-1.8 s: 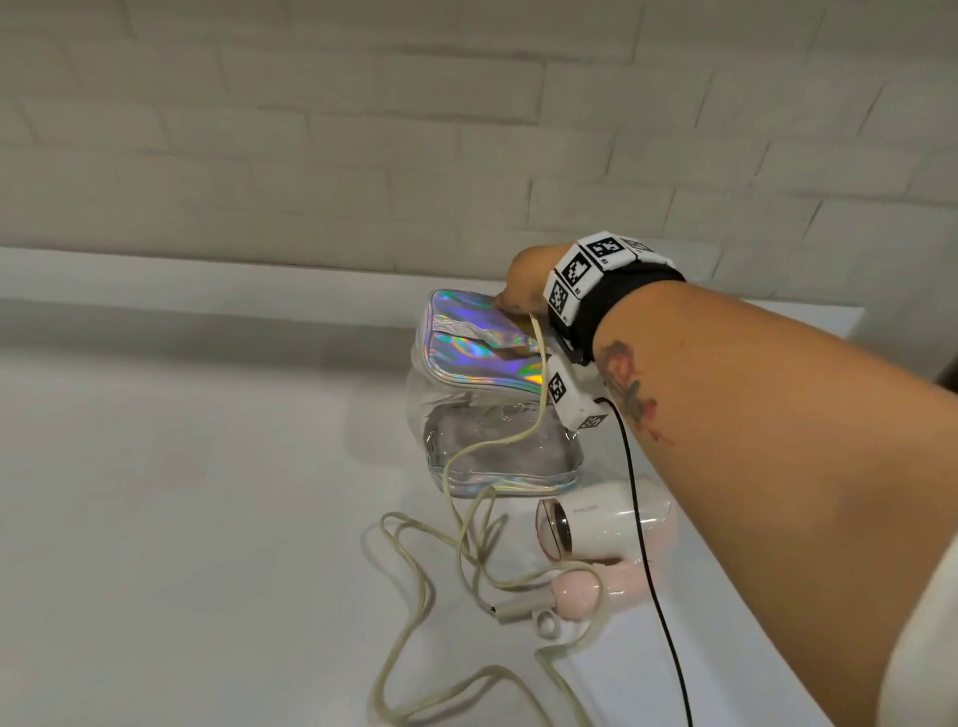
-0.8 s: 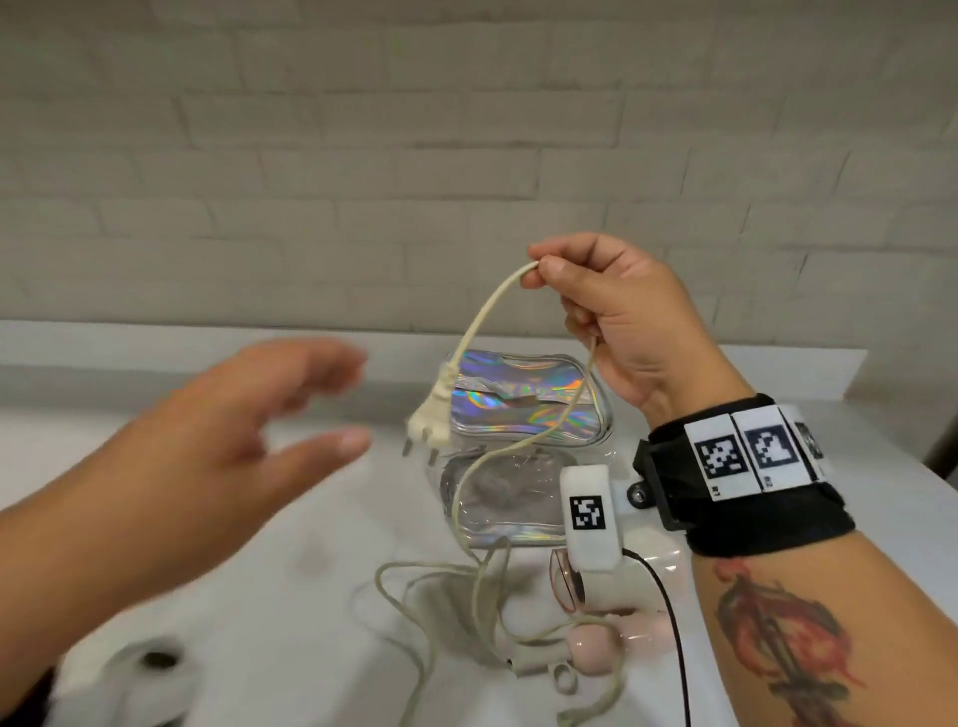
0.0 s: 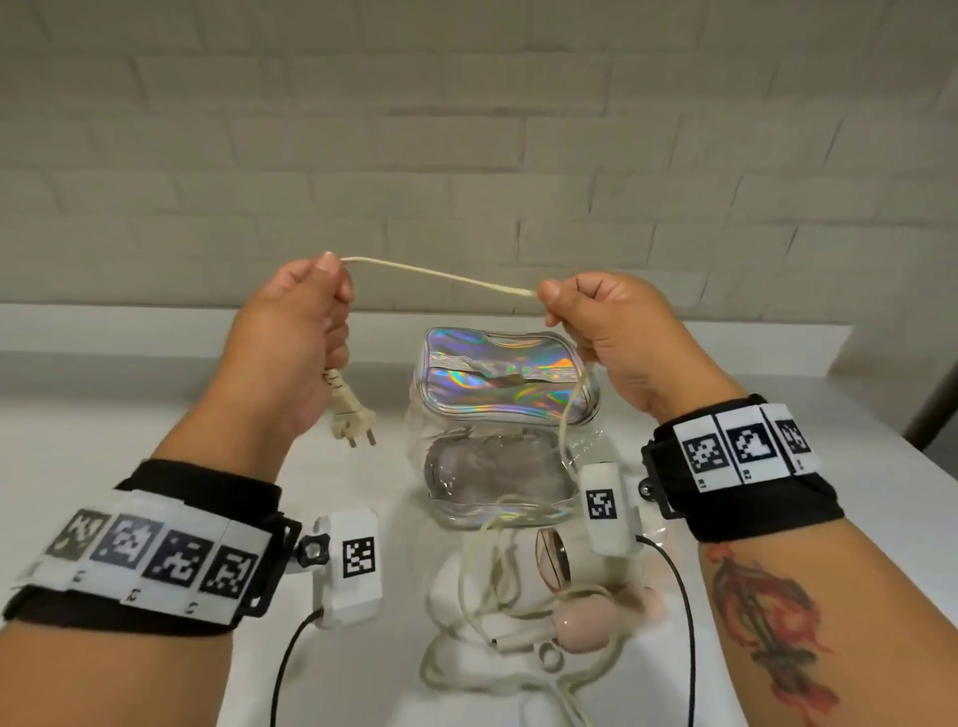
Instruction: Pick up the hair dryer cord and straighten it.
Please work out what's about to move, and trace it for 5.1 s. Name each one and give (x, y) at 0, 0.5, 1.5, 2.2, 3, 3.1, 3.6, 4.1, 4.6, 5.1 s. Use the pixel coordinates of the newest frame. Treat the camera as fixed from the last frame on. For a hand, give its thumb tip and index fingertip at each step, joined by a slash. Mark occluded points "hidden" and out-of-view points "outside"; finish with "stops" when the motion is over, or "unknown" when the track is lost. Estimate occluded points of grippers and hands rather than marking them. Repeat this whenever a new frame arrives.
cream power cord with plug: (501, 288) (452, 344) (472, 308) (453, 357) (409, 341) (413, 350) (463, 354) (423, 309) (404, 348) (465, 348)
left hand: (328, 253)/(340, 291) (296, 392)/(305, 403) (441, 299)/(441, 329) (376, 364)/(393, 327) (315, 321)/(307, 378) (317, 332)/(308, 386) (453, 352)/(475, 366) (320, 294)/(342, 324) (281, 349)/(306, 372) (464, 351)/(460, 383)
right hand: (541, 281)/(554, 320) (565, 293)/(590, 328) (487, 293)/(520, 337) (477, 339)/(515, 376) (494, 335)/(517, 376) (495, 343)/(515, 381) (460, 353)/(487, 391) (512, 315)/(529, 353) (514, 326)/(533, 361) (471, 328)/(492, 371)

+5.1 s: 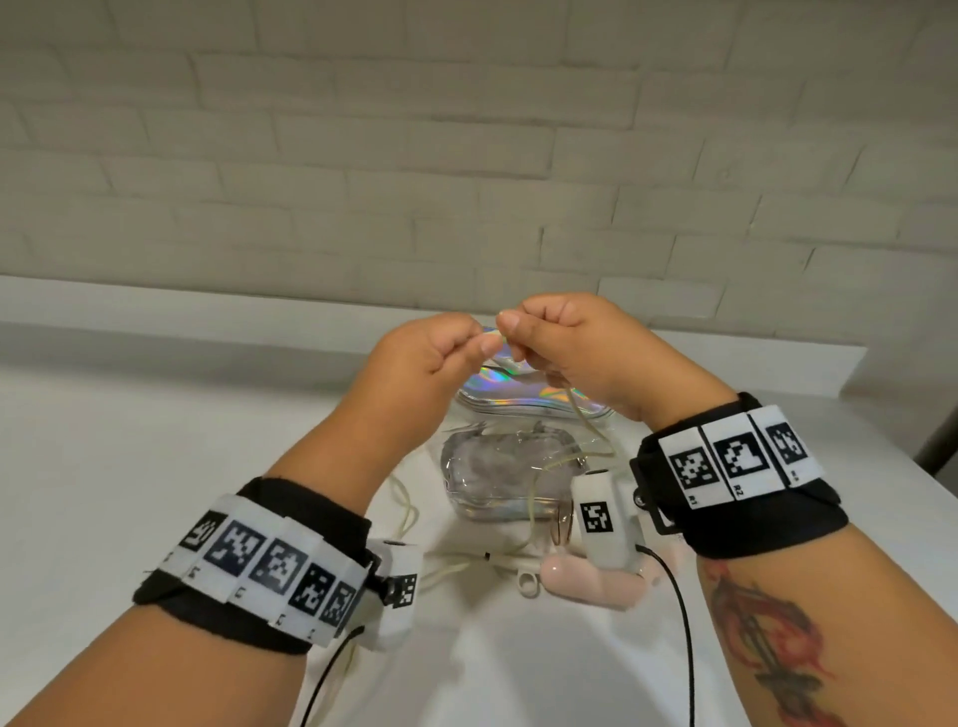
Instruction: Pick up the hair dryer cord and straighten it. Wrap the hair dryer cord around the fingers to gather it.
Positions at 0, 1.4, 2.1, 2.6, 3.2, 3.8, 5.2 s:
pink and white hair dryer: (596, 567) (629, 586) (617, 577) (629, 592) (672, 632) (560, 605) (417, 519)
cream power cord with plug: (494, 336) (496, 308) (506, 371) (459, 294) (363, 328) (452, 256) (449, 451)
left hand: (493, 337)/(487, 367) (459, 307)/(461, 339) (459, 360)/(460, 353) (383, 279)/(400, 319) (519, 357)/(510, 351) (529, 391)/(510, 446) (427, 319)/(422, 261)
right hand: (500, 317)/(518, 358) (535, 317)/(552, 355) (534, 344)/(557, 379) (539, 330)/(556, 368) (531, 306)/(541, 350) (603, 280)/(576, 252) (511, 460)/(518, 489)

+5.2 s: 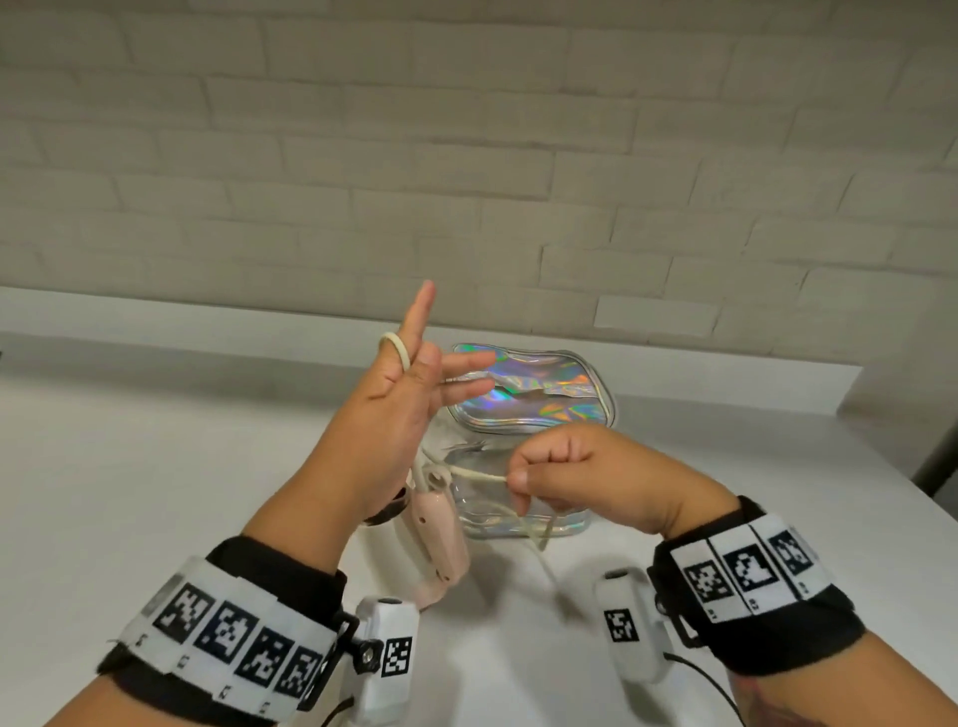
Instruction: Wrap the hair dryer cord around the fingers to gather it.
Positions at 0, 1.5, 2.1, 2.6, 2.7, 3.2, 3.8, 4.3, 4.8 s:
pink and white hair dryer: (416, 540) (456, 554) (425, 543) (460, 584) (475, 573) (433, 489) (391, 555) (440, 526) (383, 511)
cream power cord with plug: (449, 471) (442, 338) (481, 361) (466, 319) (461, 307) (422, 296) (430, 364) (401, 301) (407, 340)
left hand: (429, 341)/(425, 284) (469, 318)/(476, 276) (471, 314)/(508, 392) (493, 295)/(581, 332) (481, 266)/(572, 276) (443, 259)/(453, 231) (480, 373)/(485, 421) (430, 288)/(422, 218) (422, 325)/(436, 286)
right hand: (510, 480)/(516, 509) (468, 448)/(485, 466) (518, 356)/(516, 373) (478, 297)/(470, 334) (471, 320)/(453, 343) (482, 394)/(491, 412) (454, 338)/(454, 348) (423, 397)/(428, 418) (471, 349)/(466, 380)

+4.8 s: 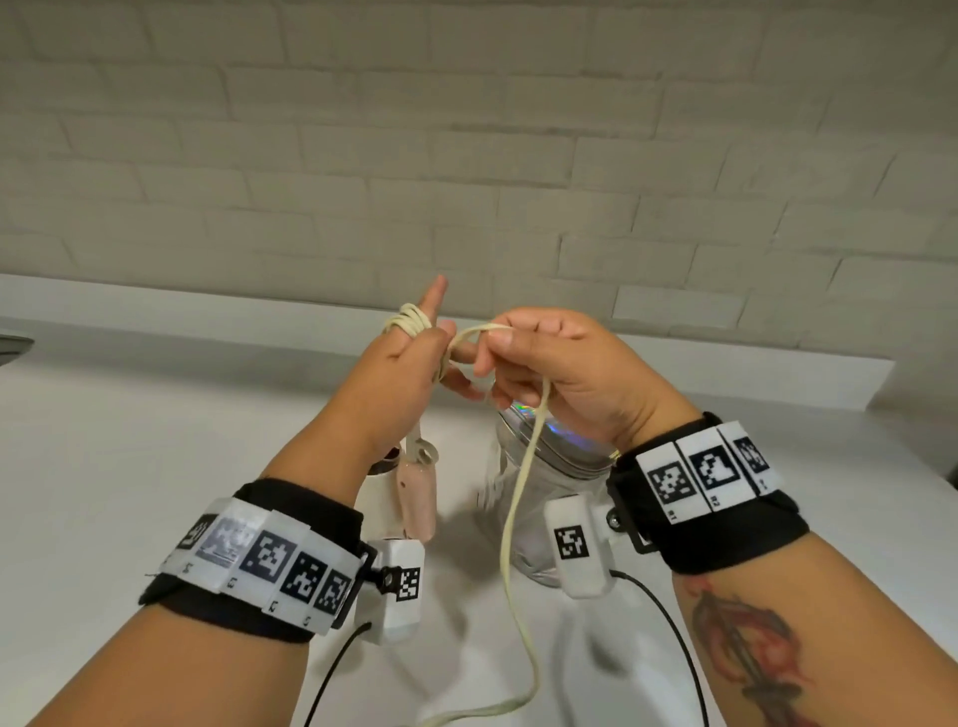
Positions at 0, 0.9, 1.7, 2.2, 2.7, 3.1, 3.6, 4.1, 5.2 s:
pink and white hair dryer: (401, 501) (466, 530) (412, 528) (497, 563) (435, 502) (391, 514) (454, 573) (411, 511) (441, 515)
cream power cord with plug: (427, 330) (453, 308) (481, 373) (488, 362) (416, 302) (423, 360) (442, 374) (426, 333) (476, 389)
left hand: (442, 315)/(456, 275) (479, 266)/(507, 218) (531, 401)/(555, 430) (519, 370)/(603, 324) (436, 292)/(432, 219) (463, 326)/(491, 316) (483, 320)/(562, 333) (458, 289)/(483, 275) (465, 341)/(477, 363)
right hand: (491, 340)/(486, 371) (464, 373)/(460, 402) (547, 311)/(554, 319) (501, 327)/(473, 335) (491, 417)/(491, 445) (587, 308)/(573, 336) (462, 370)/(476, 411) (499, 435)/(489, 449) (516, 351)/(518, 371)

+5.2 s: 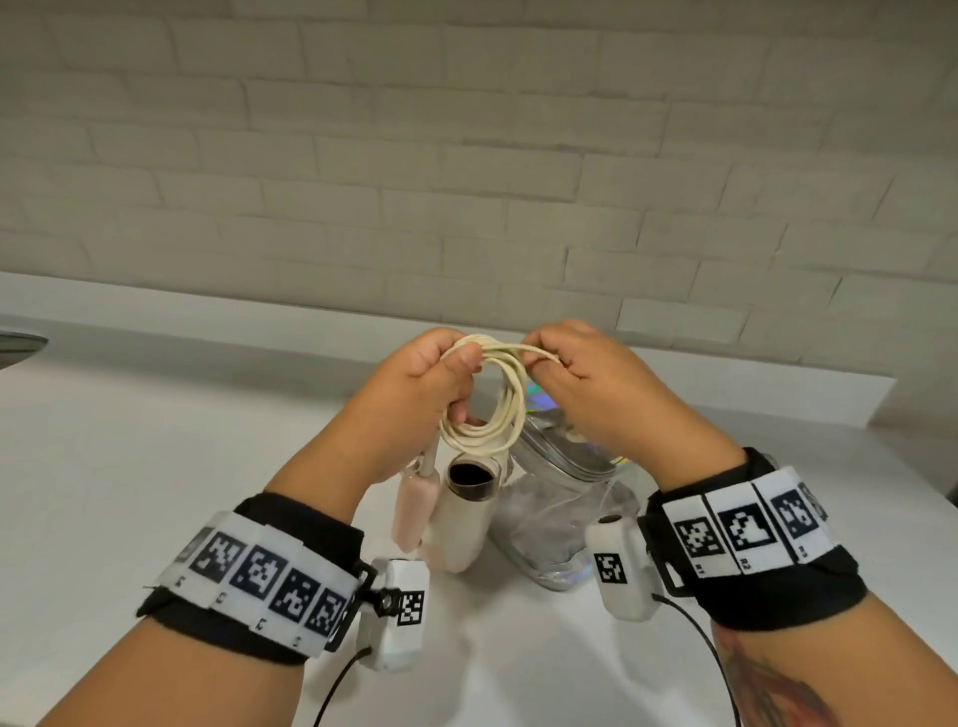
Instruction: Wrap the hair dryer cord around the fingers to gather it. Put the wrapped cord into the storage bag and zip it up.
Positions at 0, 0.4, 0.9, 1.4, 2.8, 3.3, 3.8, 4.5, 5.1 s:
cream power cord with plug: (485, 394) (501, 395) (487, 392) (477, 392) (507, 374) (481, 365) (461, 357) (485, 344) (414, 365)
left hand: (476, 348)/(487, 369) (494, 346)/(500, 362) (489, 346)/(483, 355) (468, 344)/(463, 317) (501, 368)/(502, 346) (470, 339)/(487, 331) (453, 340)/(463, 320) (494, 340)/(504, 329) (427, 366)/(413, 371)
right hand: (524, 359)/(526, 378) (522, 346)/(517, 367) (518, 374)/(513, 372) (505, 385)/(477, 372) (575, 268)/(554, 280) (506, 352)/(476, 349) (518, 336)/(504, 341) (489, 339)/(476, 348) (608, 471)/(593, 418)

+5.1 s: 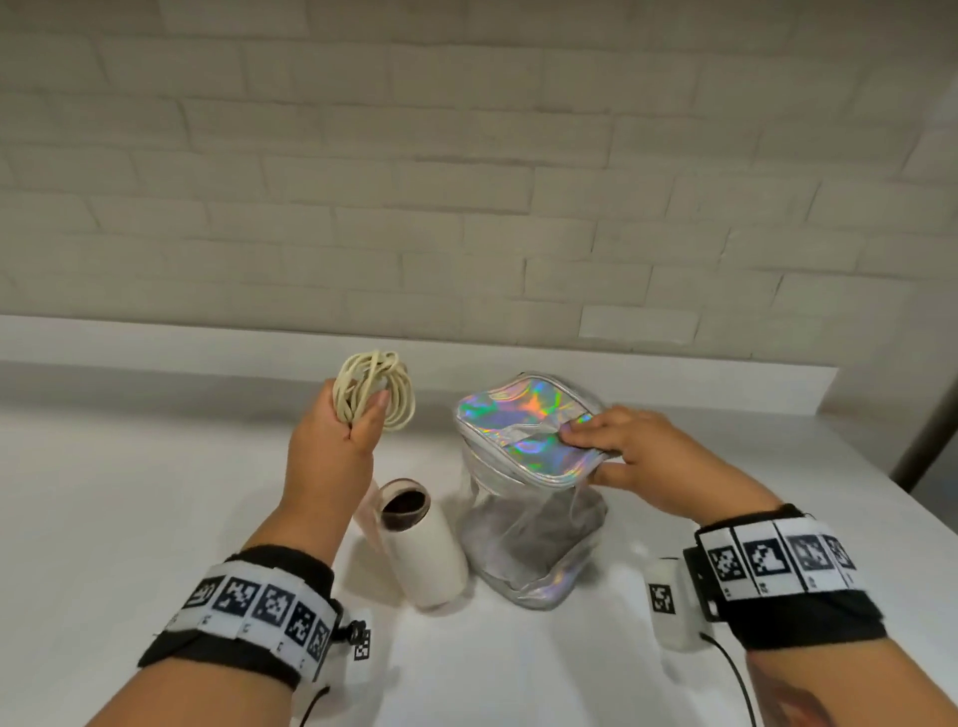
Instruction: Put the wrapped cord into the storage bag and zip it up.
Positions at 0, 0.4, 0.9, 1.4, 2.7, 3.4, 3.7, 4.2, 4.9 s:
pink and white hair dryer: (415, 546) (379, 519) (496, 410) (508, 504) hidden hidden hidden hidden hidden
cream power cord with plug: (374, 390) (359, 321) (478, 194) (558, 430) hidden hidden hidden hidden hidden
clear zip bag with holographic lid: (531, 489) (508, 468) (523, 470) (509, 454) (511, 472) (512, 482) (508, 482) (484, 452) (469, 493)
left hand: (387, 390)/(374, 395) (363, 325)/(363, 337) (483, 191)/(468, 180) (529, 429)/(534, 417) (502, 394)/(503, 403) (518, 395)/(511, 399) (512, 392)/(511, 397) (450, 359)/(448, 362) (521, 422)/(490, 427)
right hand: (576, 482)/(559, 429) (543, 349)/(556, 383) (539, 310)/(549, 338) (527, 306)/(528, 319) (538, 371)/(519, 388) (555, 398)/(539, 389) (551, 386)/(544, 392) (557, 409)/(544, 413) (498, 450)/(491, 461)

